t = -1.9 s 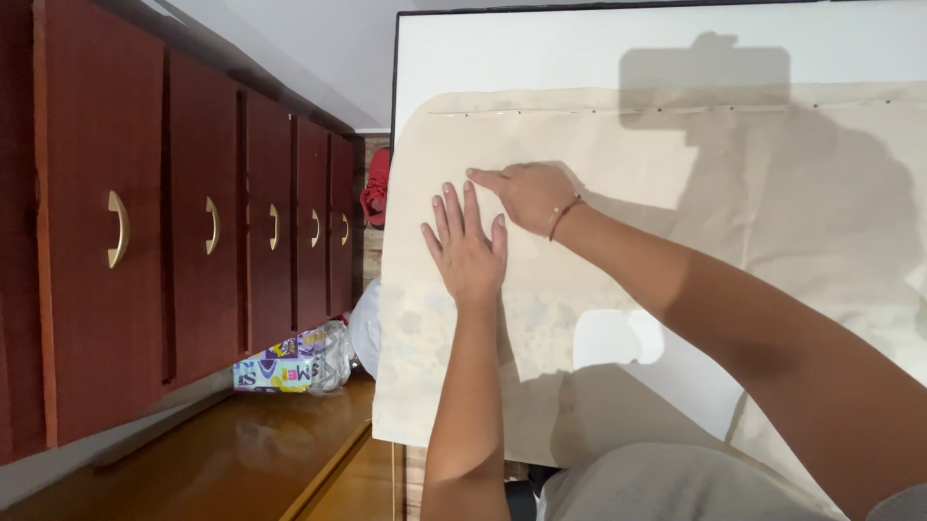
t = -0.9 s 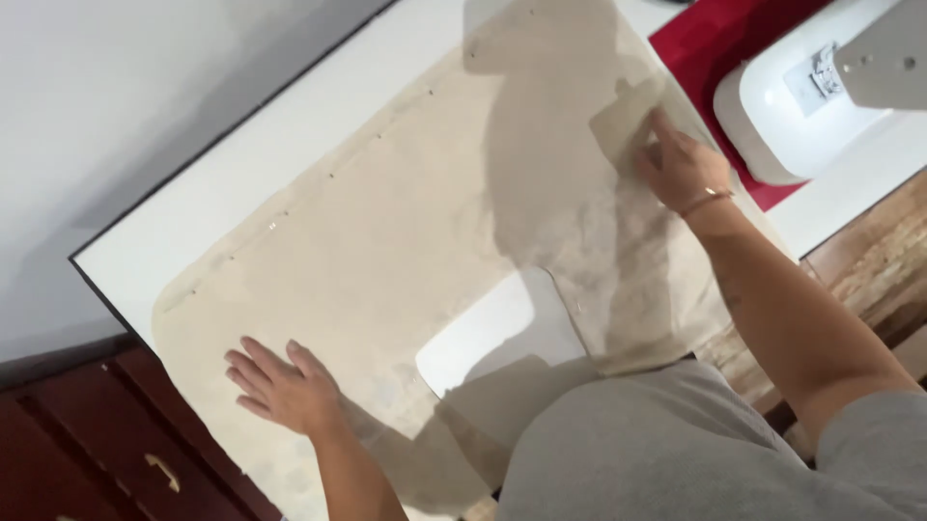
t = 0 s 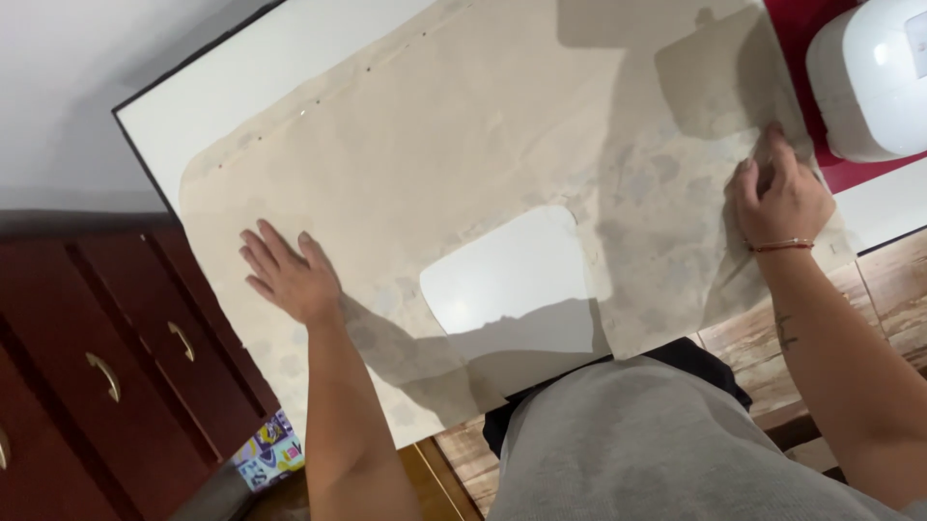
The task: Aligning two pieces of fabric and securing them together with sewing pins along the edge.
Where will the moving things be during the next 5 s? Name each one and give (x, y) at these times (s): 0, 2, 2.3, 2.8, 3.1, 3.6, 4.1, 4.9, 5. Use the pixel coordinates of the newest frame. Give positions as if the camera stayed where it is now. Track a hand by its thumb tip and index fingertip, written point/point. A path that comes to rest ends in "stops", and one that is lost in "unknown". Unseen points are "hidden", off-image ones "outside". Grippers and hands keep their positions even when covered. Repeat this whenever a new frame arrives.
sewing pin: hidden hidden hidden hidden hidden (234, 308) (228, 326) (221, 337) (227, 345)
left hand: (300, 234)/(259, 222) (304, 233)/(260, 217) (299, 244)/(268, 221) (211, 355)/(203, 338) (260, 322)/(245, 318) (250, 332)/(239, 330) (259, 339)/(262, 340) (258, 346)/(266, 340) (256, 346)/(264, 340)

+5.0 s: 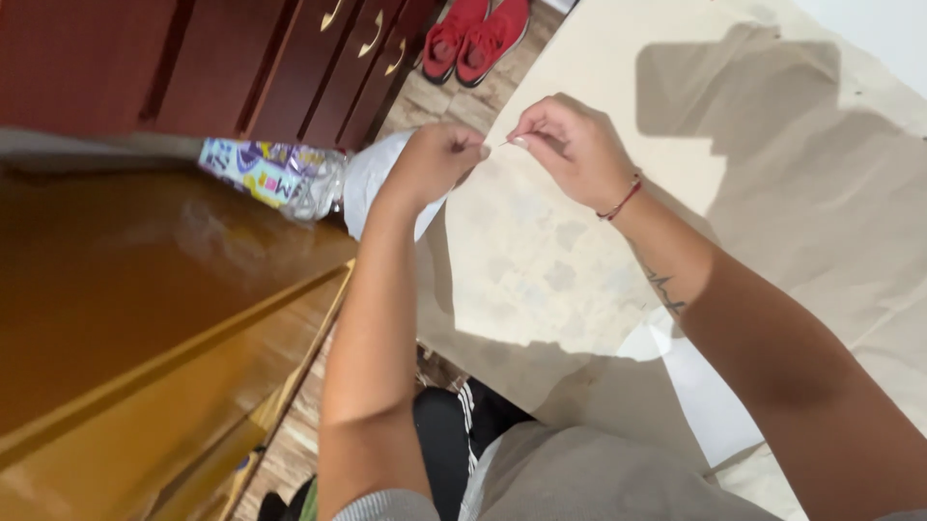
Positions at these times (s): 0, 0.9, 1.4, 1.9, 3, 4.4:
beige layered fabric: (746, 260) (763, 256) (782, 251) (815, 247) (798, 253) (793, 250)
sewing pin: (503, 143) (504, 159) (503, 158) (519, 164) hidden (420, 285)
left hand: (479, 154)/(486, 156) (447, 227)/(441, 219) (498, 267)/(478, 221) (533, 296)/(511, 246) (414, 311)/(409, 302) (410, 301)/(407, 293)
right hand: (520, 136)/(518, 128) (521, 149)/(518, 149) (522, 152)/(516, 148) (533, 158)/(529, 158) (481, 263)/(478, 250) (430, 274)/(422, 275)

